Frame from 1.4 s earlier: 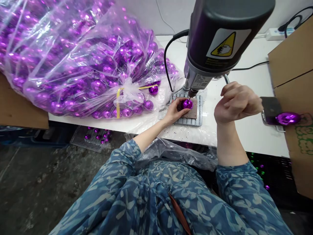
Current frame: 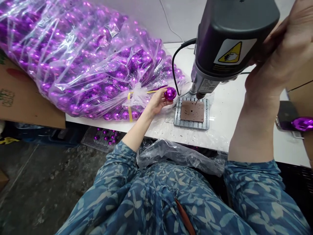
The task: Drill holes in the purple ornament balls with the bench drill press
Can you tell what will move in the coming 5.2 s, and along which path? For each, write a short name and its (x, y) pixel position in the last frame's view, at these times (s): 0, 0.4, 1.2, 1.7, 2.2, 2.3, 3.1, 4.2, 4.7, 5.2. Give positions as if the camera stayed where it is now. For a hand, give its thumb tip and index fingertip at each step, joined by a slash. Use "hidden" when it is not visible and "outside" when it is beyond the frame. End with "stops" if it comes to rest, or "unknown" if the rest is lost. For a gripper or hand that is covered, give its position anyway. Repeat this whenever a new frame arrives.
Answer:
shiny purple ornament ball: (170, 94) (183, 107) (193, 108) (195, 108) (194, 108) (194, 108) (195, 108) (178, 157) hidden hidden
metal drill press lever: (246, 72) (246, 74) (246, 69) (247, 68) (238, 80) (237, 80) (235, 84) hidden (246, 73) (250, 70)
left hand: (169, 90)/(171, 90) (181, 103)/(181, 98) (194, 113)/(193, 102) (198, 113)/(195, 103) (197, 113)/(193, 104) (197, 114)/(193, 104) (197, 114)/(194, 104) (174, 161)/(181, 162) (166, 105)/(171, 106) (172, 91)/(174, 85)
right hand: outside/(281, 43) outside/(285, 39) outside/(285, 39) outside/(287, 35) (285, 61)/(263, 88) (280, 67)/(264, 92) (246, 101)/(241, 106) unknown

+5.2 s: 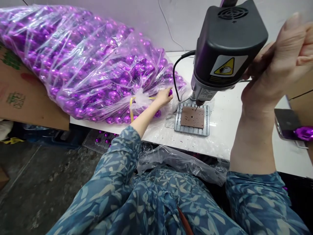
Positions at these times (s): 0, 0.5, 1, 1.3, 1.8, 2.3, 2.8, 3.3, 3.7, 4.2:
shiny purple ornament ball: (169, 93) (174, 112) (189, 111) (193, 114) (191, 114) (190, 112) (193, 113) stops
metal drill press lever: (245, 81) (241, 83) (237, 83) (237, 83) (238, 83) (238, 83) (237, 83) (239, 82) (232, 89) (233, 91)
left hand: (173, 97)/(175, 91) (171, 105)/(176, 106) (190, 115)/(189, 105) (194, 119)/(194, 108) (193, 120)/(193, 108) (190, 115)/(191, 105) (195, 119)/(194, 108) stops
right hand: (300, 15)/(274, 56) (305, 10)/(276, 49) (298, 28)/(275, 56) (299, 31)/(276, 59) unknown

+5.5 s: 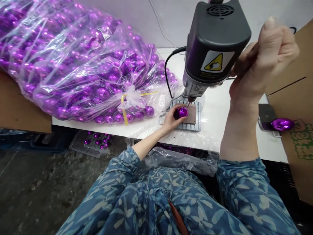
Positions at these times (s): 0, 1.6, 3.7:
shiny purple ornament ball: hidden (163, 93) (170, 115)
left hand: (187, 116)/(183, 106) (166, 94)/(167, 90) (165, 111)/(171, 111)
right hand: outside/(263, 54) (282, 4)/(256, 60) (269, 6)/(257, 50)

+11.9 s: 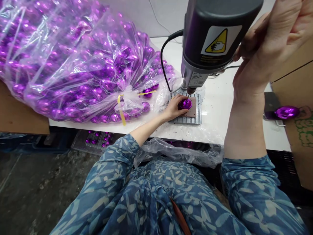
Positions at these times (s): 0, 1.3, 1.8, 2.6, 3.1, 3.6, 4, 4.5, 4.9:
shiny purple ornament ball: (186, 104) (186, 104) (186, 104) (180, 153) (169, 146) hidden hidden hidden hidden
shiny purple ornament ball: (147, 93) (147, 93) (147, 93) (147, 93) (147, 93) (147, 88) (162, 96) (170, 103) (173, 103)
metal drill press lever: (232, 61) (225, 74) (224, 76) hidden hidden hidden (231, 64) stops
left hand: (188, 110)/(188, 98) (188, 110)/(187, 98) (188, 110)/(187, 98) (181, 161)/(182, 146) (169, 150)/(172, 149) (150, 95)/(153, 89) (157, 89)/(161, 88) (165, 97)/(170, 97) (169, 100)/(171, 100)
right hand: outside/(270, 29) (246, 75)/(238, 91) (236, 89)/(229, 99) unknown

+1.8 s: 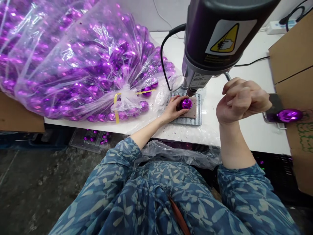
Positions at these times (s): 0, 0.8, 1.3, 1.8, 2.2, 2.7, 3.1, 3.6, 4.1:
shiny purple ornament ball: (186, 104) (178, 155) (167, 146) hidden hidden hidden hidden hidden hidden
shiny purple ornament ball: (146, 91) (146, 91) (146, 91) (146, 86) (161, 96) (169, 103) (173, 104) (177, 100) (183, 101)
metal drill press lever: (228, 77) hidden hidden hidden (238, 65) stops
left hand: (188, 110)/(187, 98) (179, 163)/(180, 147) (168, 151)/(170, 149) (149, 93)/(152, 87) (157, 88)/(160, 88) (165, 97)/(170, 97) (168, 99)/(171, 99) (179, 100)/(176, 94) (185, 105)/(181, 96)

